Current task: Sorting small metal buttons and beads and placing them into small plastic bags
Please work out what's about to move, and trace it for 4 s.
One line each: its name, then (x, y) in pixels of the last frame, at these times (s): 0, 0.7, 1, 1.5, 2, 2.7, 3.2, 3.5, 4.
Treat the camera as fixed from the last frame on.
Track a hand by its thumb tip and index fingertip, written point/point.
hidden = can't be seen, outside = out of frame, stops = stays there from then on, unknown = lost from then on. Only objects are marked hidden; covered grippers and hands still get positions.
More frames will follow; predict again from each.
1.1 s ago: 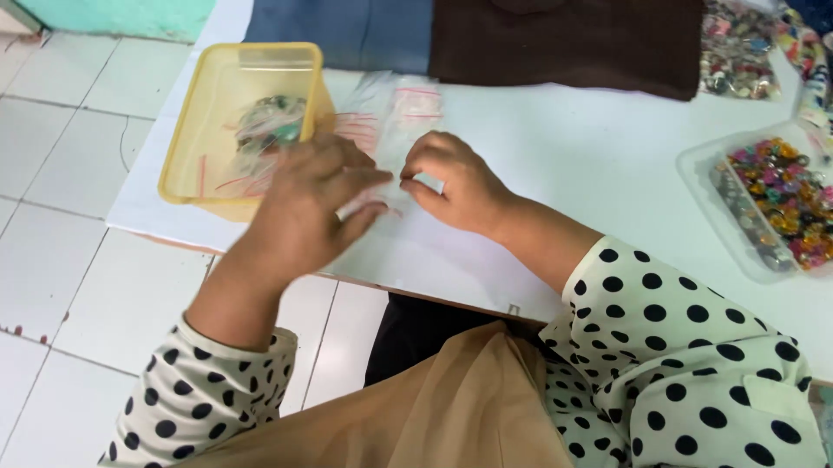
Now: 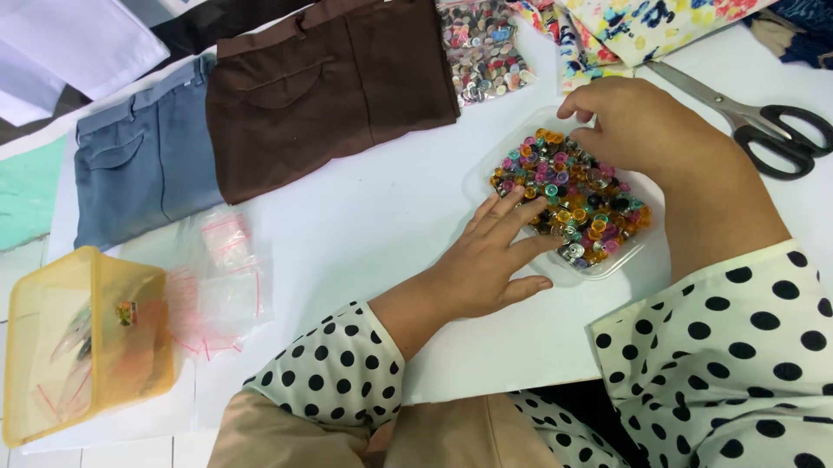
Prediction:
clear plastic tub of colorful buttons: (571, 200) (551, 212) (546, 212) (544, 210) (546, 209) (554, 211) stops
left hand: (547, 282)/(557, 241) (529, 260)/(516, 186) (531, 261)/(514, 183) (529, 260)/(511, 181) (530, 262)/(514, 182) (529, 261)/(515, 181) (524, 251)/(510, 179) (507, 178)/(514, 164) (502, 183)/(502, 170)
right hand: (582, 134)/(566, 114) (577, 203)/(542, 197) (526, 209)/(528, 203) (571, 211)/(547, 206) (549, 237)/(533, 249) (557, 191)/(523, 185) (565, 167)/(552, 159) (546, 186)/(554, 183) (553, 186)/(551, 176)

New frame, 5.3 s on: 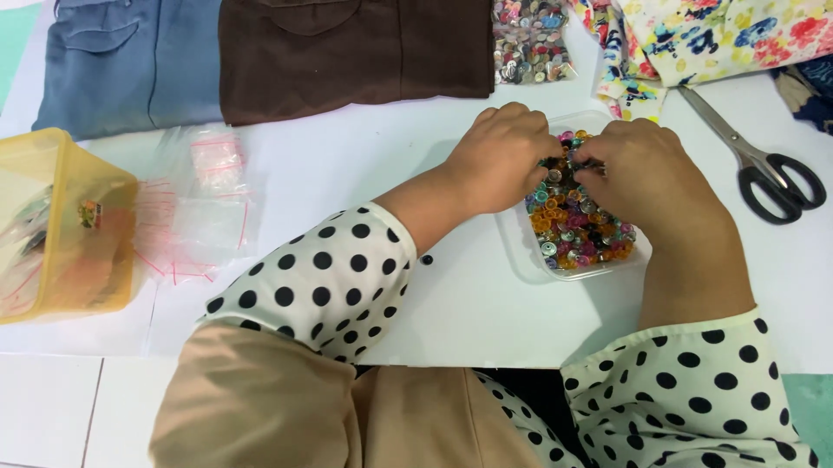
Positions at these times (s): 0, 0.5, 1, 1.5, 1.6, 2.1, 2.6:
black round button: (549, 162) (489, 195) (427, 228) (412, 241) (411, 243) (413, 245) hidden
black round button: hidden hidden (474, 225) (429, 262) stops
left hand: (538, 171)/(557, 159) (553, 154)/(551, 157) (421, 230)/(426, 225) (405, 240)/(406, 237) (404, 242)/(405, 239) (405, 227)/(413, 221) (533, 169)/(528, 174)
right hand: (585, 174)/(575, 162) (573, 173)/(574, 172) (479, 224)/(478, 219) (439, 253)/(442, 251) (437, 258)/(436, 248) (576, 160)/(569, 151) (564, 171)/(564, 173)

